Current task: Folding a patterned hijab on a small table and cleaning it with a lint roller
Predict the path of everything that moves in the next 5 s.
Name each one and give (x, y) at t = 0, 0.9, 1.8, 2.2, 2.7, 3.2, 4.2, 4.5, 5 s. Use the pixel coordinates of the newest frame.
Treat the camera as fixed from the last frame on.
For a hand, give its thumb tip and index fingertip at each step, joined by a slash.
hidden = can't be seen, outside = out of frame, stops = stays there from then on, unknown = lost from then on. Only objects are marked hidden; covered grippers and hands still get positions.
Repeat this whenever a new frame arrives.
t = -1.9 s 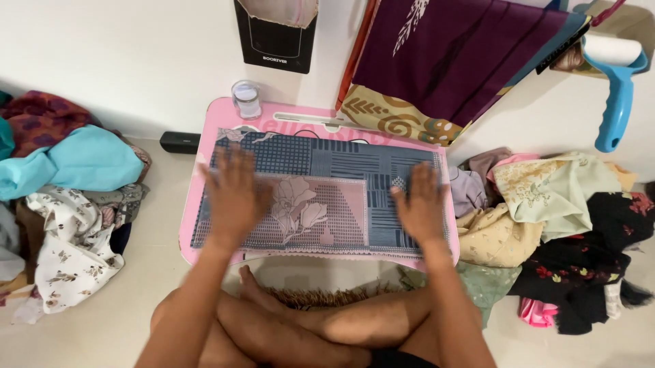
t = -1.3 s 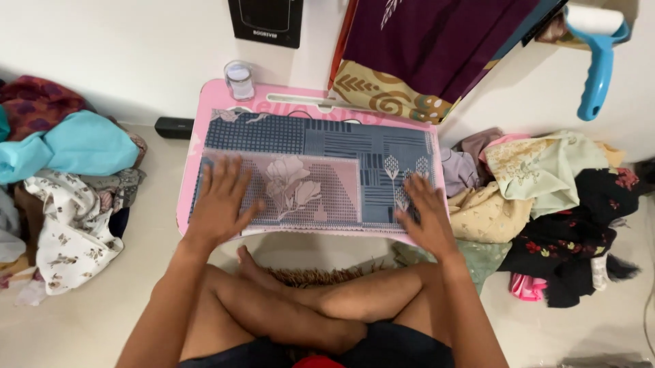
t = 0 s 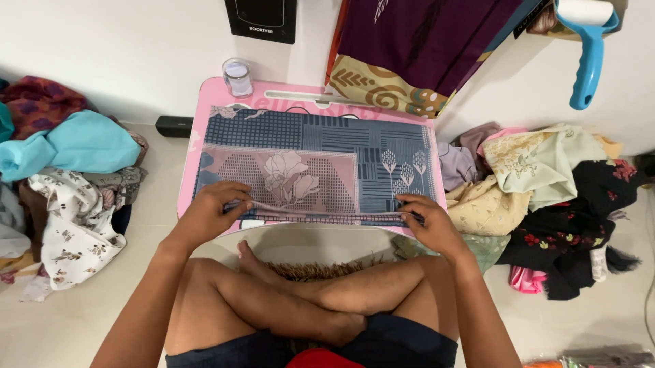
blue and pink patterned hijab: (317, 167) (316, 167) (316, 170) (315, 171) (311, 181) (317, 228) (322, 140) (314, 170) (311, 173)
left hand: (248, 207)/(251, 204) (194, 197)/(207, 193) (205, 221)/(209, 205) (194, 218)/(198, 211) (204, 236)/(212, 220) (143, 251)/(155, 231) (176, 184)/(180, 168) (188, 218)/(195, 214) (324, 175)/(324, 155)
right hand: (404, 217)/(401, 216) (420, 214)/(414, 211) (418, 228)/(415, 222) (417, 226)/(415, 221) (411, 241)/(407, 225) (506, 263)/(508, 236) (458, 197)/(457, 180) (424, 232)/(415, 228) (328, 183)/(325, 164)

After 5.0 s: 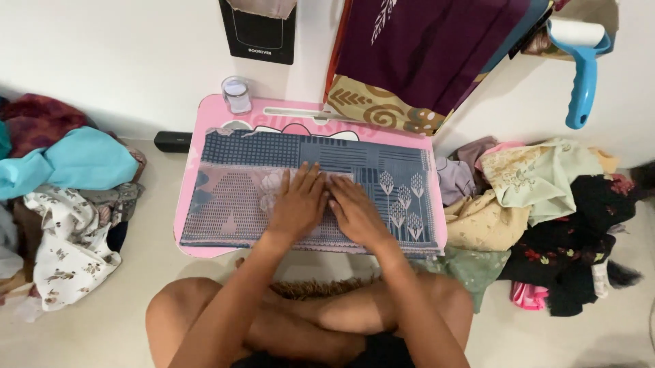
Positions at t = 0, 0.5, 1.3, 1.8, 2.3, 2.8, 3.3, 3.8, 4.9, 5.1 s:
blue lint roller: (582, 58) (582, 58) (582, 58) (582, 58) (582, 58) (578, 59) (617, 97) (428, 217) (373, 165) (301, 154)
left hand: (326, 193)/(325, 173) (331, 195)/(322, 171) (236, 168)/(213, 145) (262, 204)/(240, 177) (239, 206)/(215, 178) (230, 204)/(208, 177) (236, 202)/(209, 172) (239, 206)/(211, 178) (238, 207)/(214, 183) (238, 207)/(214, 183)
right hand: (329, 201)/(326, 182) (394, 179)/(412, 161) (397, 170)/(416, 151) (363, 216)/(378, 188) (419, 220)/(435, 196) (575, 94)/(619, 79) (609, 137)/(650, 110) (434, 240)/(440, 217) (391, 173)/(382, 159) (320, 157)/(310, 145)

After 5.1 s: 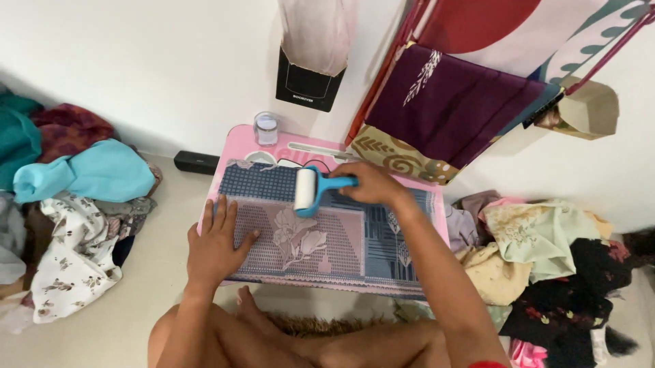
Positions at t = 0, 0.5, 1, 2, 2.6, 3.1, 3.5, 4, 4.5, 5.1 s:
blue lint roller: (321, 186) (396, 197) (334, 189) (405, 216) (317, 210) (408, 237) (253, 242) (426, 266) (447, 251) (360, 230)
left hand: (256, 231)/(234, 205) (257, 231)/(234, 204) (250, 222)/(229, 202) (221, 218)/(219, 203) (215, 218)/(214, 203) (202, 225)/(203, 206) (181, 225)/(190, 208) (194, 227)/(175, 208) (365, 221)/(357, 196) (217, 219)/(194, 202)
right hand: (342, 192)/(333, 179) (418, 206)/(410, 192) (354, 200)/(346, 186) (425, 226)/(418, 211) (338, 223)/(328, 208) (429, 247)/(421, 233) (278, 249)/(264, 234) (445, 283)/(438, 265) (461, 274)/(464, 257) (379, 244)/(368, 230)

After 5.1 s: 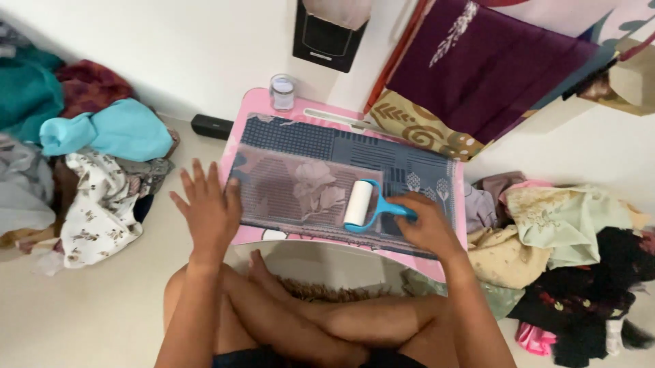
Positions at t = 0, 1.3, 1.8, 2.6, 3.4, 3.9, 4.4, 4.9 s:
blue lint roller: (379, 205) (240, 187) (402, 226) (241, 181) (250, 145) (263, 131) (364, 152) (324, 139)
left hand: (235, 184)/(214, 167) (184, 191)/(204, 179) (220, 206)/(213, 184) (171, 202)/(176, 183) (326, 248)/(317, 218) (306, 221)/(286, 192) stops
right hand: (398, 220)/(388, 205) (263, 198)/(246, 185) (424, 240)/(409, 223) (265, 193)/(247, 180) (272, 155)/(255, 142) (282, 146)/(270, 130) (382, 158)/(369, 147) (345, 148)/(332, 135)

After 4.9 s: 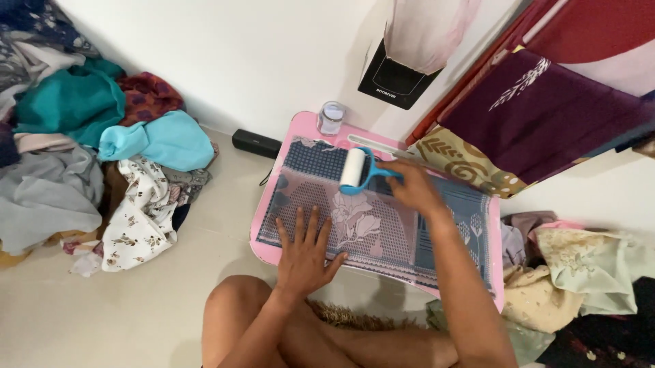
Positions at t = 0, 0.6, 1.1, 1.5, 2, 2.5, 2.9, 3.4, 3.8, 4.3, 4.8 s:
blue lint roller: (369, 171) (495, 217) (382, 201) (494, 252) (378, 227) (493, 281) (393, 250) (465, 282) (526, 323) (485, 290) (485, 221)
left hand: (346, 253)/(328, 219) (345, 255)/(329, 221) (344, 255)/(324, 222) (345, 255)/(325, 221) (328, 244)/(319, 219) (326, 243)/(321, 218) (323, 236)/(319, 218) (323, 236)/(319, 219) (409, 284)/(404, 250) (432, 325)/(449, 293) (425, 331)/(444, 293)
right hand: (389, 181)/(378, 168) (515, 227)/(507, 213) (401, 212)/(390, 198) (519, 266)/(503, 250) (398, 239)/(385, 226) (518, 296)/(503, 280) (413, 262)/(398, 250) (489, 297)/(472, 281) (542, 354)/(541, 332) (482, 314)/(491, 292) (483, 237)/(490, 223)

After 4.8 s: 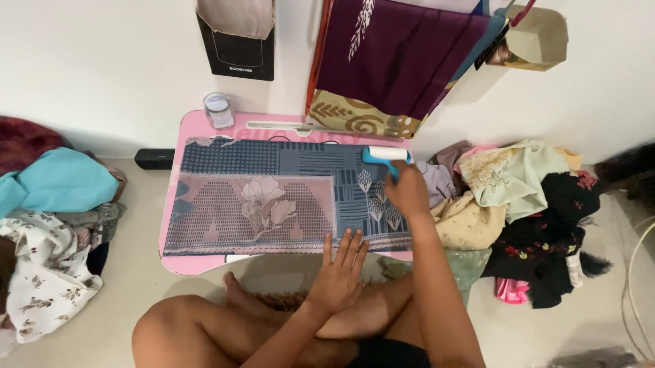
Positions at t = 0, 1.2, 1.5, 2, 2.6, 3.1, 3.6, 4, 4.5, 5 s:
blue lint roller: (389, 163) (351, 212) (334, 155) (315, 192) (345, 152) (386, 159) (405, 185) (350, 193) (419, 216) (393, 227)
left hand: (358, 279)/(364, 240) (354, 277)/(359, 242) (354, 279)/(361, 240) (355, 282)/(363, 252) (342, 222)/(322, 193) (321, 214)/(300, 187) (321, 214)/(300, 188) (315, 210)/(299, 188) stops
right hand: (391, 178)/(394, 163) (356, 231)/(358, 212) (337, 172)/(338, 156) (317, 209)/(319, 193) (365, 155)/(351, 150) (406, 167)/(393, 156) (427, 193)/(412, 182) (369, 203)/(356, 190) (440, 227)/(427, 213) (411, 238)/(400, 225)

